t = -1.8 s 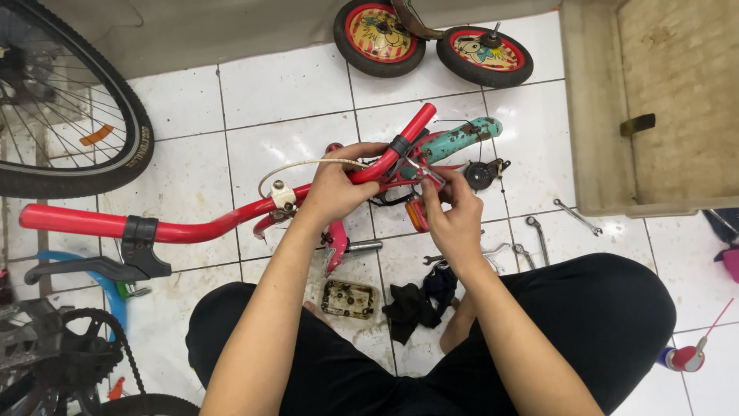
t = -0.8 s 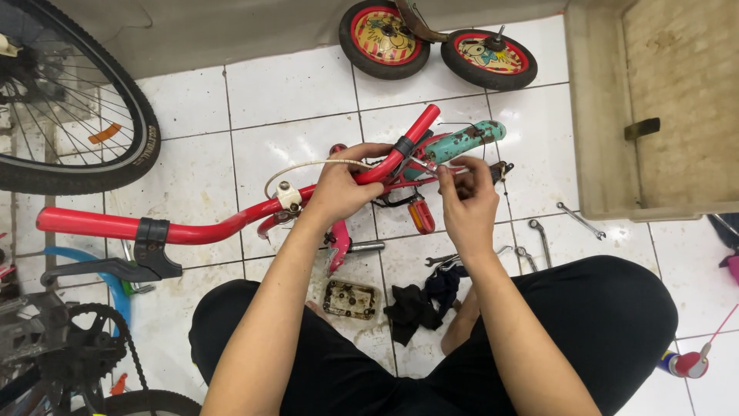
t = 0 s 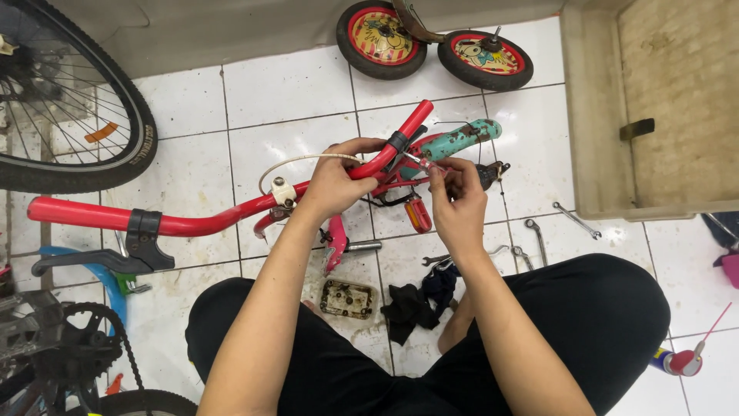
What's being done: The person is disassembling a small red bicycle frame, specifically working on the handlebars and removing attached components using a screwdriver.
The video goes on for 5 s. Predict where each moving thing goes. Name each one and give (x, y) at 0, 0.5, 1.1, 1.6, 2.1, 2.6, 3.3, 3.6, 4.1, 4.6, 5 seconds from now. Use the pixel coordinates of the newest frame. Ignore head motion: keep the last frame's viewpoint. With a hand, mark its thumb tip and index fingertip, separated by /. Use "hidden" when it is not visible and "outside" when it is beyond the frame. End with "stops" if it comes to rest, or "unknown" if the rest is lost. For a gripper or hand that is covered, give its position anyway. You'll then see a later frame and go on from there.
right hand: (430, 172)/(438, 161) (435, 167)/(442, 156) (433, 171)/(434, 171) (434, 175)/(435, 177) (423, 177)/(436, 162) (437, 169)/(440, 165) (441, 170)/(426, 190) (430, 176)/(437, 154) stops

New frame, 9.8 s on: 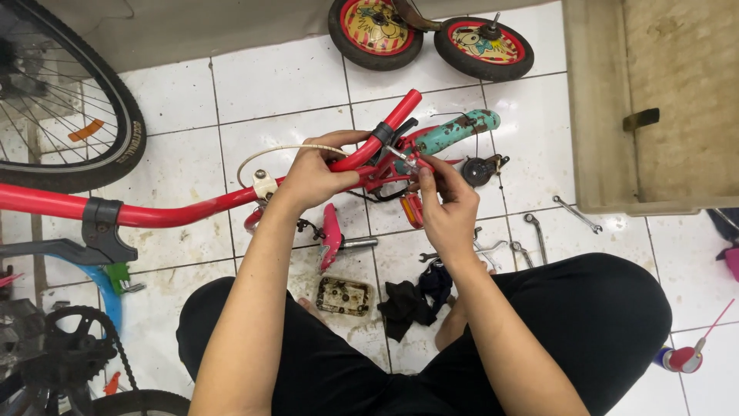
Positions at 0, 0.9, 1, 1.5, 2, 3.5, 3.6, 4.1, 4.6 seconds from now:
screwdriver with clear red handle: (412, 162) (411, 164) (412, 165) (414, 161) (414, 178) (409, 173) (411, 170) (405, 176) (409, 161)
right hand: (422, 171)/(419, 157) (413, 174)/(416, 153) (411, 176)/(422, 154) (413, 174)/(422, 158) (412, 187)/(424, 174) (416, 180)/(420, 169) (413, 181)/(421, 168) (400, 184)/(415, 172) (421, 158)/(408, 152)

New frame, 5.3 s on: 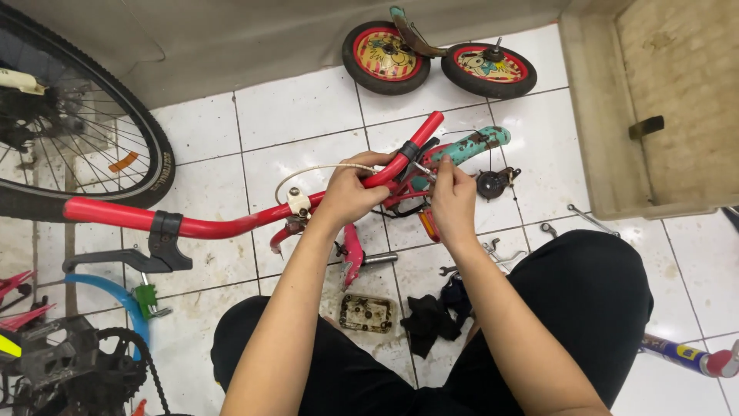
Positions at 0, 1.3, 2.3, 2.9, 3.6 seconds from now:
small red bicycle frame with handlebars: (312, 201) (315, 199) (316, 198) (315, 201) (322, 215)
screwdriver with clear red handle: (431, 173) (433, 172) (436, 173) (429, 172) (450, 182)
left hand: (381, 193)/(394, 161) (381, 193)/(397, 156) (382, 191)/(396, 152) (382, 196)/(395, 159) (388, 219)/(410, 182)
right hand: (446, 154)/(424, 172) (453, 153)/(434, 150) (455, 149)/(426, 152) (436, 174)/(429, 157) (457, 147)/(449, 150)

